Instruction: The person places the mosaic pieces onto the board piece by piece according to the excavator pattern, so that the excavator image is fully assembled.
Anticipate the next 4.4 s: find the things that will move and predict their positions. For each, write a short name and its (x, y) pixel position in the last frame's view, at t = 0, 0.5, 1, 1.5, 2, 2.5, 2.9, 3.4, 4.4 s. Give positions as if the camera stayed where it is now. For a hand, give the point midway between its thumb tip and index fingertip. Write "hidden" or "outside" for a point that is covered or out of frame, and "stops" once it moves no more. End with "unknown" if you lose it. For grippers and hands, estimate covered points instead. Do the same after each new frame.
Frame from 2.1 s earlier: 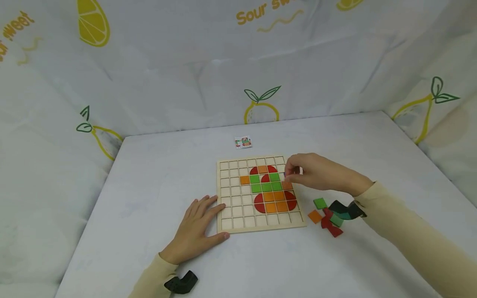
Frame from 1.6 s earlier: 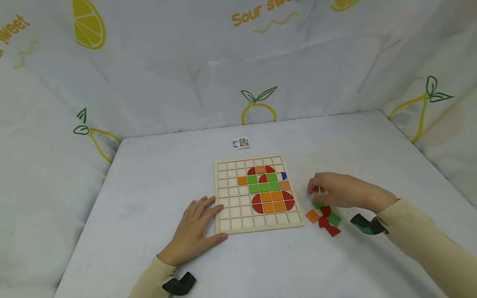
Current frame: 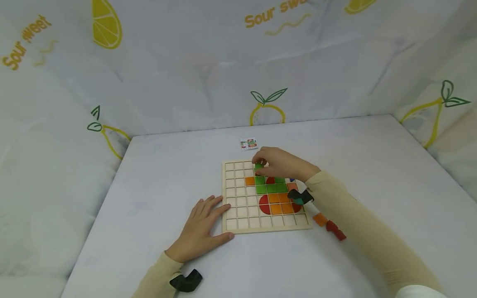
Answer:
light green square tile: (259, 166) (238, 178) (239, 180) stops
red quarter-circle tile: (333, 214) (333, 214) (333, 214) (333, 214) (333, 214) (333, 214) (333, 214) (333, 214) (305, 186)
right hand: (260, 170) (239, 183) (239, 185) (243, 177) (267, 175) (297, 184) (318, 197) (334, 216) (311, 190)

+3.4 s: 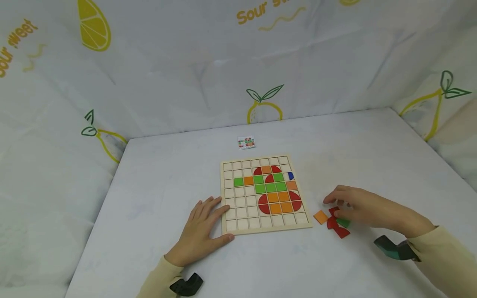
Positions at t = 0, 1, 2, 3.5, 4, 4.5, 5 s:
red quarter-circle tile: (334, 212) (303, 185) (234, 172) (229, 184) stops
right hand: (334, 214) (310, 189) (240, 172) (234, 173) (271, 179) (308, 200) (318, 218)

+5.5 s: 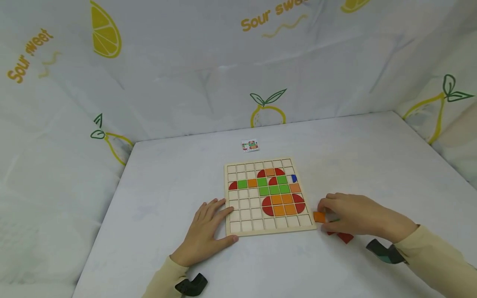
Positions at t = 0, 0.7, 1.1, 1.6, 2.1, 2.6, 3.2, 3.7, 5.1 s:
sea green square tile: hidden (330, 207) (330, 206) (303, 174) (259, 166) (238, 178) (233, 193) stops
right hand: (326, 224) (334, 214) (332, 211) (308, 178) (263, 169) (241, 181) (236, 194) (235, 201) (254, 173)

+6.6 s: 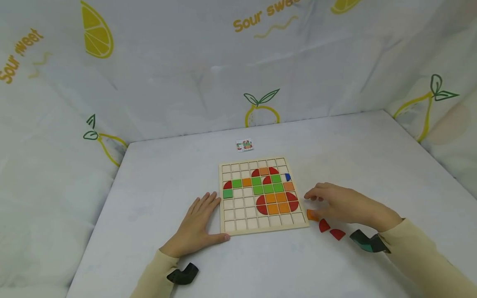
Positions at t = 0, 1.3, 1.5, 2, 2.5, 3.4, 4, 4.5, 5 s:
orange square tile: (313, 214) (309, 201) (309, 200) (266, 192) (231, 197) (228, 202) stops
left hand: (231, 217) (231, 217) (230, 219) (231, 223) (231, 222) (230, 222) (231, 222) (231, 220) (232, 204)
right hand: (313, 211) (312, 205) (315, 204) (271, 197) (234, 200) (231, 205) (245, 197) (302, 191) (325, 197)

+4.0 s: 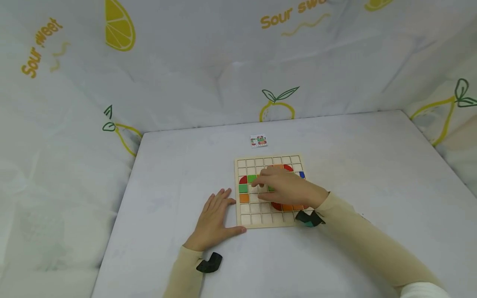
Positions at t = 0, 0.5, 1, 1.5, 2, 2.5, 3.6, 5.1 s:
red quarter-circle tile: (348, 233) (348, 233) (348, 233) (348, 233) (348, 233) hidden (333, 202) (253, 208)
red quarter-circle tile: (335, 224) (335, 224) (335, 224) (335, 224) (335, 224) (329, 218) (319, 195) (319, 195)
left hand: (246, 216) (246, 214) (247, 200) (244, 207) (245, 214) (245, 213) stops
right hand: (262, 194) (319, 191) (341, 198) (346, 208) (341, 229) (334, 220) (336, 206) (258, 207)

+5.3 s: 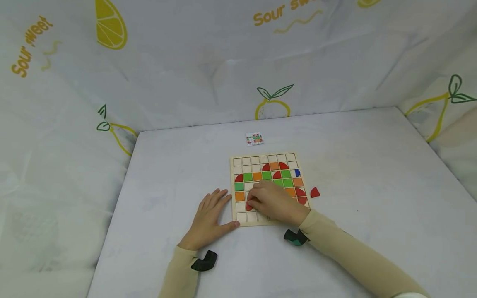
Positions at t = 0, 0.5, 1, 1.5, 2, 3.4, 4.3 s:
red quarter-circle tile: (315, 193) (315, 193) (315, 193) (315, 193) (317, 194) (239, 203) (240, 204)
right hand: (254, 206) (255, 208) (274, 189) (321, 189) (321, 199) (242, 207) (242, 208)

